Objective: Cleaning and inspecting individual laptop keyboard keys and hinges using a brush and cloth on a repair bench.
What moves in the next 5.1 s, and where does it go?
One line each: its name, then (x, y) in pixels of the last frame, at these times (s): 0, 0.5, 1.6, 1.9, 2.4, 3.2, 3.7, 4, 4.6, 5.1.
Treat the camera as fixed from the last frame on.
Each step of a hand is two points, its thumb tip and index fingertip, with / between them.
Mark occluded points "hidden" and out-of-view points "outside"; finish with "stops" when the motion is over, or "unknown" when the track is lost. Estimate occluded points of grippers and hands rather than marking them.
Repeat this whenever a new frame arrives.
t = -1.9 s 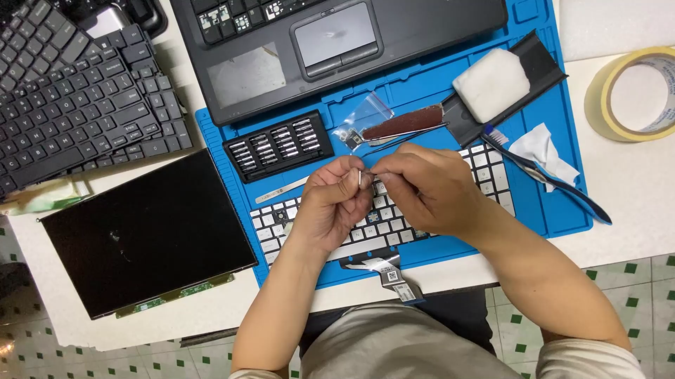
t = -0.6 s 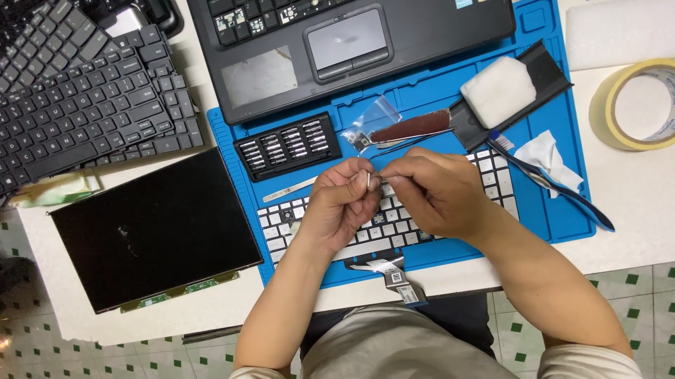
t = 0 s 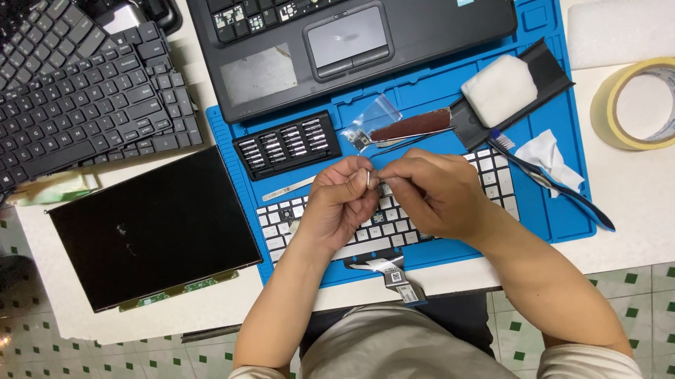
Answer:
small metal scalpel blade: (380, 176) (378, 177) (399, 141) (407, 146) (418, 155) stops
white folded cleaning pad: (500, 91) (500, 91) (500, 91) (500, 91) (496, 85) (376, 178) (399, 146) (390, 155) (407, 144) (382, 193)
left hand: (366, 170)/(369, 166) (366, 170)/(369, 168) (362, 167)/(364, 163) (360, 167)/(361, 163) (365, 177)/(367, 168) (366, 176)/(365, 166) (360, 172)/(362, 163) (359, 166)/(361, 164) (360, 171)/(364, 162) (354, 175)/(348, 166)
right hand: (392, 172)/(377, 177) (391, 171)/(376, 178) (419, 137)/(412, 143) (416, 149)/(421, 151) (470, 106)/(530, 56) (397, 180)/(382, 183) (418, 150)/(401, 154) (401, 158)/(401, 163) (428, 144)/(407, 136) (388, 195)/(388, 197)

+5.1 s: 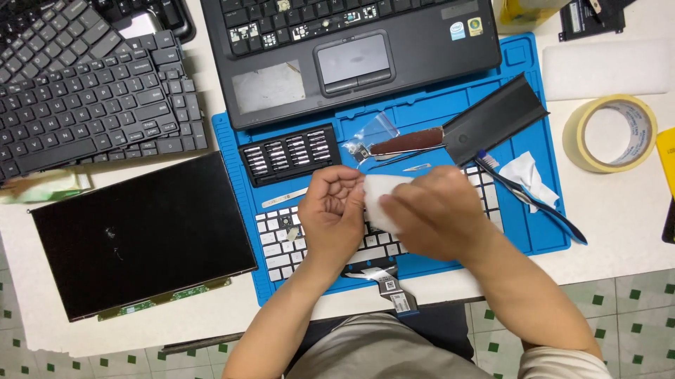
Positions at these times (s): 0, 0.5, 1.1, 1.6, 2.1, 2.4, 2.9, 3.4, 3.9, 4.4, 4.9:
small metal scalpel blade: (418, 167) (418, 167) (415, 167) (413, 168) (382, 180) (381, 180) (378, 180) (377, 184) (378, 183) (381, 182) (392, 176)
white folded cleaning pad: (387, 201) (501, 109) (507, 111) stops
left hand: (360, 184)/(354, 175) (371, 185)/(363, 164) (374, 182)/(370, 181) (379, 185)/(373, 177) (374, 181)/(369, 170) (375, 181)/(370, 172) (372, 180)/(369, 171) (375, 182)/(370, 171) (372, 182)/(369, 172) (374, 182)/(369, 172) (378, 184)/(371, 173)
right hand: (391, 204)/(391, 206) (502, 96)/(522, 69) (423, 167)/(429, 169) (418, 170)/(412, 161) (393, 184)/(387, 185) (392, 185)/(383, 182) (389, 188)/(379, 184) (387, 191)/(375, 185) (389, 190)/(377, 186) (392, 187)/(382, 183) (403, 179)/(395, 179)

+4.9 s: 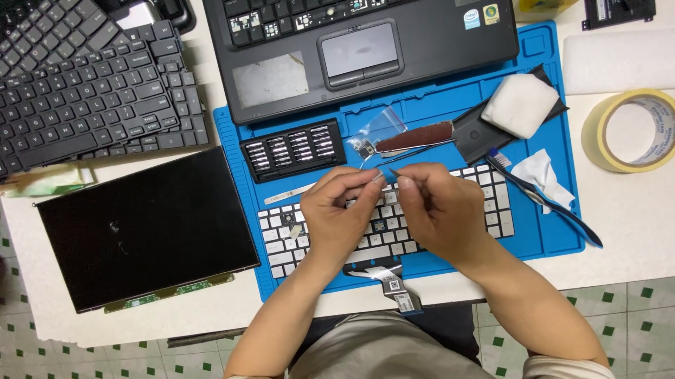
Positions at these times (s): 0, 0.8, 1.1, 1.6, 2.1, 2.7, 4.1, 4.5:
small metal scalpel blade: (395, 174) (405, 181) (404, 178) (386, 182) (385, 181) (382, 184) (384, 181) (391, 176)
right hand: (407, 177)/(399, 177) (411, 180)/(406, 190) (414, 179)/(405, 189) (394, 184)/(391, 195) (396, 182)/(392, 195) (390, 189)/(385, 198) (393, 186)/(388, 196) (401, 182)/(397, 190)

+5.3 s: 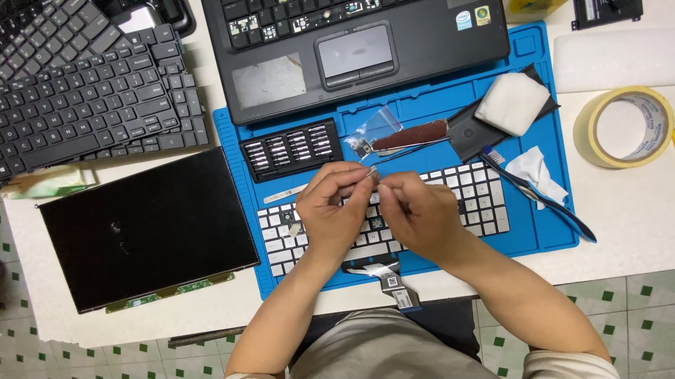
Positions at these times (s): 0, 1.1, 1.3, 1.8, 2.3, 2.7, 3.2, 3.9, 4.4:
small metal scalpel blade: (378, 182) (388, 179) (391, 178) (397, 189) (384, 176) (383, 180) stops
right hand: (383, 187)/(380, 193) (383, 190)/(381, 194) (401, 178)/(398, 192) (406, 187)/(401, 199) (392, 181)/(392, 189) (390, 183)/(386, 191) (391, 184)/(385, 185) (388, 188)/(381, 186) (387, 189)/(381, 187)

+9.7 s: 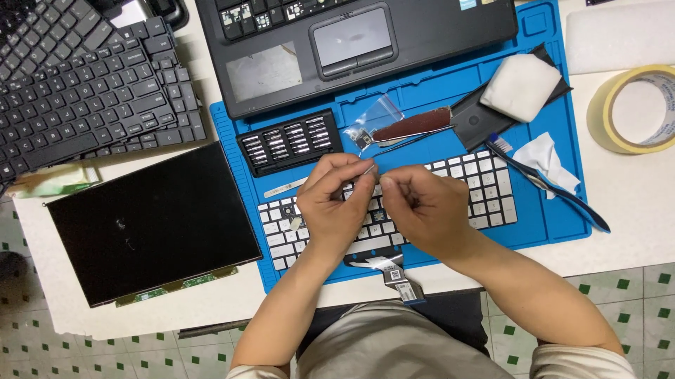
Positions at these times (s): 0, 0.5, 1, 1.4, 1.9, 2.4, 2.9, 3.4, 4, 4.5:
left hand: (373, 169)/(369, 160) (372, 170)/(367, 161) (373, 170)/(369, 160) (371, 165)/(355, 144) (371, 169)/(334, 146) (369, 169)/(334, 148) (366, 170)/(335, 150) (365, 170)/(335, 152) stops

